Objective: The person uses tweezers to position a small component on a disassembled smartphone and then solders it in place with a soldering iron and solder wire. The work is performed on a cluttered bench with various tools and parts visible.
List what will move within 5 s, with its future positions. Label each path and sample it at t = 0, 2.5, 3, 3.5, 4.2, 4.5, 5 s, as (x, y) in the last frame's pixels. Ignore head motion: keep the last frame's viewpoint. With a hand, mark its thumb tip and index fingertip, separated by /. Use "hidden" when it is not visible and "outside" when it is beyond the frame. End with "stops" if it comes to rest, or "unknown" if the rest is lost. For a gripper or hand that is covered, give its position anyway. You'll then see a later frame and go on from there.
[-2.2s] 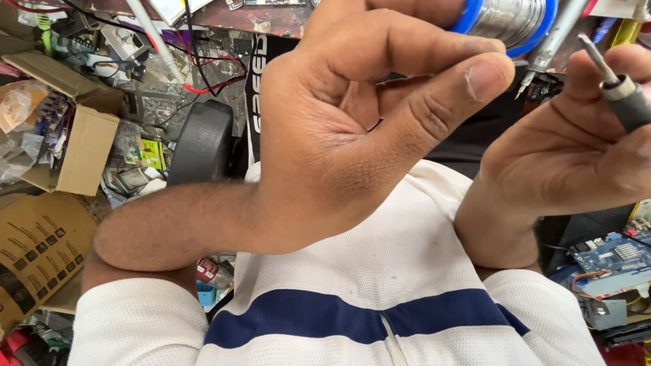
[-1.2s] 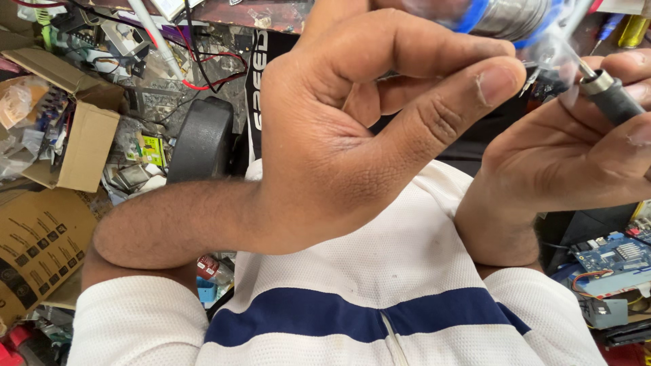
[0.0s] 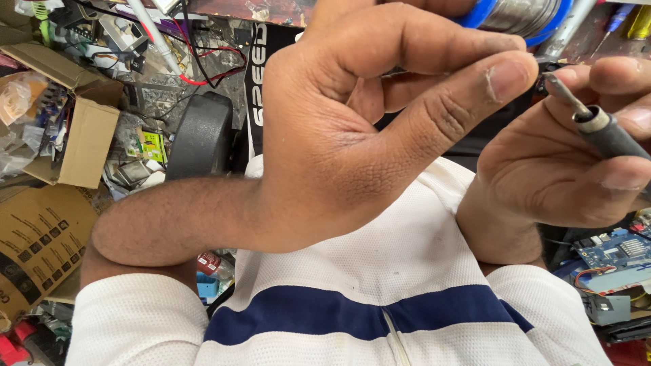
black-handled soldering iron: (613, 139) hidden hidden (577, 74) (555, 69) (599, 74) (628, 98)
disassembled smartphone: hidden (428, 32) (428, 32) (428, 32) (422, 18) (392, 30) hidden

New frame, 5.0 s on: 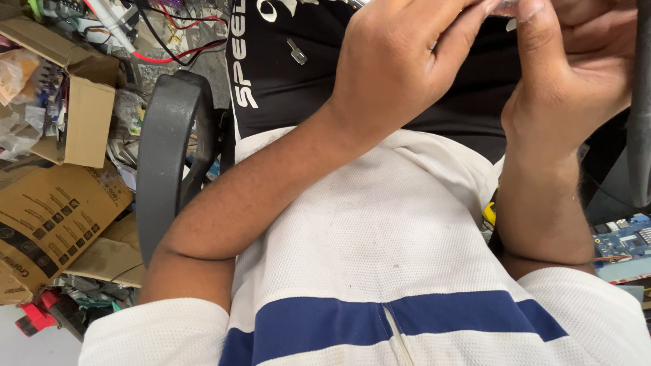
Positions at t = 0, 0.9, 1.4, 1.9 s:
black-handled soldering iron: (644, 66) (558, 52) (510, 51) (477, 35)
left hand: (486, 7)/outside (438, 22)/(437, 14) outside/(378, 36) (397, 12)/(392, 8)
right hand: (528, 16)/(547, 44) (471, 14)/outside (444, 13)/(476, 5) outside

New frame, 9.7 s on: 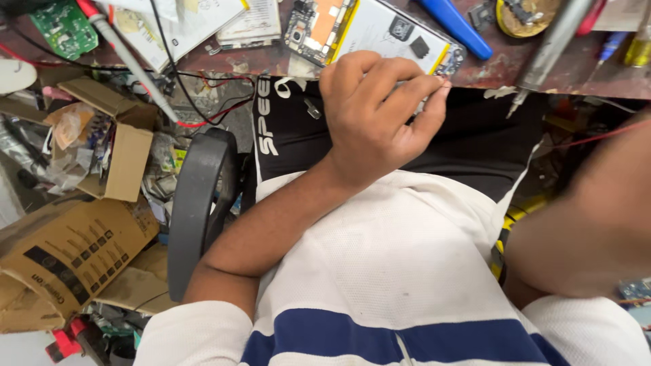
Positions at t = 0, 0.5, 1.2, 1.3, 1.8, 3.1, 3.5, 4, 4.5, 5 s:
black-handled soldering iron: hidden hidden hidden hidden hidden (533, 102) (526, 104) (521, 104) (518, 104) (532, 102)
small black component with thin wires: (419, 47) (419, 47) (419, 47) (419, 47) (419, 47) outside stops
disassembled smartphone: (372, 33) (369, 32) (360, 32) (361, 33) (363, 30) (367, 15) stops
left hand: (444, 88)/(435, 84) (439, 88)/(429, 87) (424, 85)/(415, 84) (425, 85)/(416, 85) (417, 75)/(407, 81) (417, 57)/(412, 60) stops
right hand: (556, 120)/(619, 103) (542, 175)/(585, 166) (547, 117)/(578, 101) (565, 125)/(597, 108) (571, 120)/(592, 97) (497, 89)/(546, 88) (495, 94)/(546, 96) (489, 91)/(547, 89) (485, 90)/(542, 89) (500, 85)/(552, 89)

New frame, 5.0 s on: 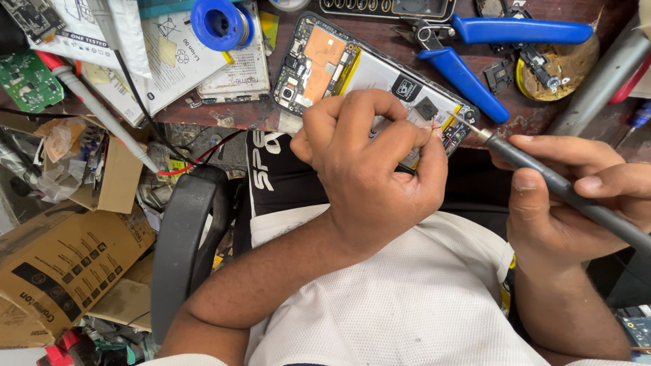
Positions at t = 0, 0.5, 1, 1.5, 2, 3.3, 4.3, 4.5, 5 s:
black-handled soldering iron: (561, 187) (580, 198) (532, 155) (491, 143) (481, 141) (485, 134) (492, 136) (493, 138) (565, 175)
small black component with thin wires: (426, 108) (426, 109) (455, 135) (432, 128) (425, 126) stops
disassembled smartphone: (374, 87) (373, 89) (370, 92) (367, 99) (368, 98) (370, 99) (372, 104) stops
left hand: (435, 136)/(426, 142) (434, 137)/(425, 147) (445, 155)/(441, 148) (419, 143)/(414, 141) (418, 150)/(413, 141) (407, 155)/(415, 141) (421, 166)/(413, 142) stops
right hand: (524, 164)/(585, 174) (555, 198)/(567, 171) (484, 138)/(513, 154) (445, 128)/(471, 146) (436, 121)/(461, 142) (440, 130)/(467, 144) (447, 130)/(474, 141) (449, 131)/(475, 140) (496, 169)/(537, 145)

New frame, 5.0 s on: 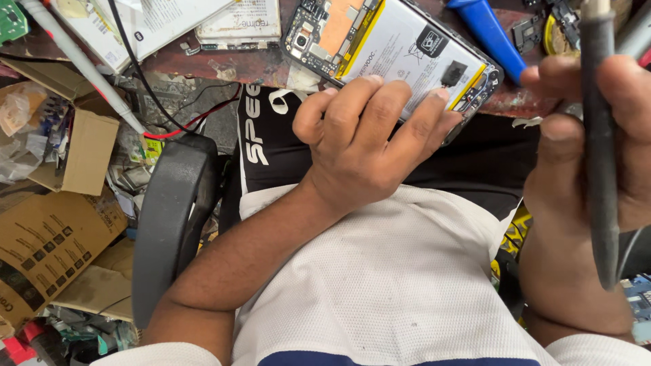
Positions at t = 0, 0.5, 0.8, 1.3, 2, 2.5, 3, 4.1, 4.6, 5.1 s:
black-handled soldering iron: (600, 122) (565, 170) (559, 178) (558, 175) (554, 171) (547, 170) stops
left hand: (443, 118)/(437, 93) (443, 121)/(434, 98) (444, 124)/(423, 113) (444, 123)/(430, 103) (440, 124)/(424, 106) (439, 125)/(422, 108) (439, 126)/(425, 105) (442, 124)/(432, 99) stops
right hand: (525, 119)/(571, 92) (522, 155)/(548, 123) (513, 151)/(534, 132) (509, 144)/(543, 134) (511, 144)/(560, 132) (501, 149)/(555, 137) (502, 145)/(557, 137) (504, 145)/(580, 150) (508, 150)/(585, 151) (504, 147)/(567, 143)

